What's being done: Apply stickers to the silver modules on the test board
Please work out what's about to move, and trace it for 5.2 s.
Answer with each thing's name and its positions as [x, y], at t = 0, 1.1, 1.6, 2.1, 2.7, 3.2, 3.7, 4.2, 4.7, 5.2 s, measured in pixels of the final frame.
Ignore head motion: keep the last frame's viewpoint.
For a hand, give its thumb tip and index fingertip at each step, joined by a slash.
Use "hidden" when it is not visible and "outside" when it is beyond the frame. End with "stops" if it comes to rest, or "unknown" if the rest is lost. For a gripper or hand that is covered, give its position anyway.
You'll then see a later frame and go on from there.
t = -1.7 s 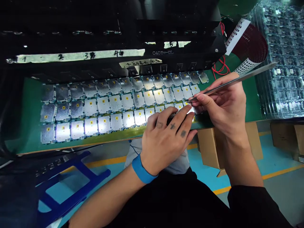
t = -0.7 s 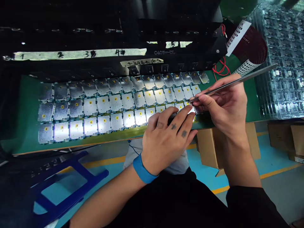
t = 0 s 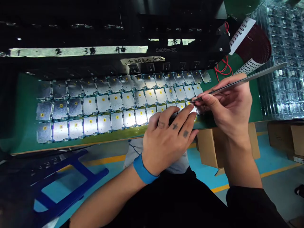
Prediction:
long metal tweezers: [238, 83] [236, 82] [236, 83] [236, 82] [236, 83] [236, 84] [236, 82] [261, 90] [249, 110] [244, 113]
left hand: [195, 128]/[194, 112] [195, 127]/[195, 112] [194, 128]/[195, 112] [194, 127]/[195, 112] [195, 127]/[194, 112] [195, 127]/[194, 112] [194, 126]/[194, 112] [192, 126]/[195, 112] [187, 126]/[192, 115] [186, 127]/[190, 120]
right hand: [200, 96]/[217, 89] [201, 93]/[218, 88] [200, 95]/[219, 89] [200, 94]/[217, 88] [202, 95]/[220, 89] [200, 94]/[216, 89] [202, 93]/[217, 89] [217, 90]/[235, 86] [210, 114]/[228, 111] [205, 116]/[222, 114]

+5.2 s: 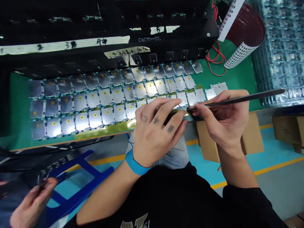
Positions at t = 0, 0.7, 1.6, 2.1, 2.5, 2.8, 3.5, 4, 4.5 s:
long metal tweezers: [236, 100] [254, 101] [245, 98] [248, 96] [250, 85] [231, 70] [231, 70] [249, 92] [252, 96]
left hand: [181, 121]/[184, 113] [181, 121]/[185, 112] [184, 125]/[189, 113] [184, 125]/[190, 112] [185, 126]/[190, 113] [188, 126]/[191, 113] [187, 125]/[192, 113] [183, 126]/[191, 113] [182, 124]/[191, 106]
right hand: [198, 108]/[214, 103] [227, 102]/[253, 98] [204, 109]/[219, 101] [204, 108]/[221, 100] [207, 92]/[230, 87] [193, 83]/[210, 79] [191, 85]/[211, 79] [214, 102]/[238, 93] [213, 105]/[233, 97]

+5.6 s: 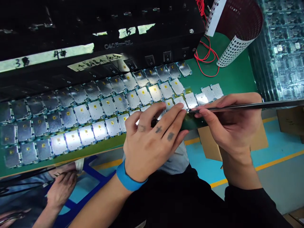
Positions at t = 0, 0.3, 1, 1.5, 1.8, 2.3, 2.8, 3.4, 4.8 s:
long metal tweezers: [247, 106] [248, 103] [248, 97] [249, 91] [252, 94] [252, 94] [250, 98] [249, 94] [231, 61]
left hand: [182, 129]/[185, 110] [183, 128]/[188, 109] [182, 128]/[189, 117] stops
right hand: [200, 114]/[215, 107] [203, 112]/[226, 103] [204, 108]/[225, 101] [208, 102]/[228, 96] [211, 106]/[232, 97] [206, 111]/[224, 101] [204, 114]/[222, 103] [209, 109]/[235, 98] [191, 87]/[212, 75]

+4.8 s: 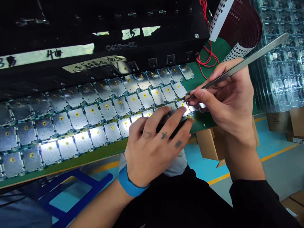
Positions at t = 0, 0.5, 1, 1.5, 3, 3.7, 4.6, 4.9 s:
long metal tweezers: [235, 68] [254, 100] [254, 101] [254, 102] [249, 70] [260, 107] [257, 105] [259, 99]
left hand: [184, 130]/[190, 120] [184, 132]/[187, 112] [176, 134]/[189, 123] [176, 133]/[190, 125] [194, 135]/[193, 110] [186, 134]/[191, 128] stops
right hand: [195, 92]/[215, 80] [211, 113]/[240, 98] [206, 117]/[225, 106] [206, 117]/[226, 107] [206, 86]/[225, 77] [207, 121]/[233, 110] [208, 118]/[231, 108] [208, 116]/[231, 106]

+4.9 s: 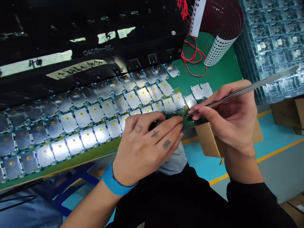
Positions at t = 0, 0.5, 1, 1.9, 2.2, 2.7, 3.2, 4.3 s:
long metal tweezers: [242, 91] [245, 61] [236, 58] [235, 59] [238, 58] [261, 86] [243, 95] [243, 100]
left hand: [177, 131]/[182, 124] [189, 130]/[196, 115] [197, 132]/[196, 110] [194, 130]/[196, 109] [196, 132]/[195, 110] [182, 141]/[187, 132] [181, 134]/[183, 124] [182, 133]/[184, 124]
right hand: [196, 112]/[217, 100] [205, 80]/[226, 69] [199, 83]/[218, 71] [199, 83]/[217, 70] [200, 84]/[218, 71] [216, 102]/[245, 89] [198, 114]/[215, 103] [198, 117]/[219, 104]

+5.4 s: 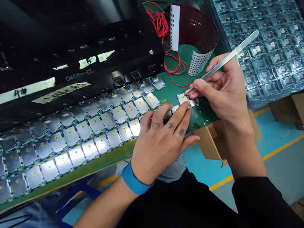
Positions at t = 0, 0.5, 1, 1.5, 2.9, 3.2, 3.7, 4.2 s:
long metal tweezers: [222, 63] [221, 64] [225, 62] [245, 83] [225, 112] stops
left hand: [196, 136]/[194, 112] [197, 136]/[193, 111] [196, 135]/[191, 110] [184, 140]/[184, 127] [172, 140]/[175, 133] stops
right hand: [191, 81]/[208, 70] [190, 81]/[208, 70] [192, 79]/[211, 70] [205, 98]/[231, 86] [188, 123]/[196, 119] [188, 125]/[197, 119] [188, 124]/[196, 119] [188, 125]/[197, 121]

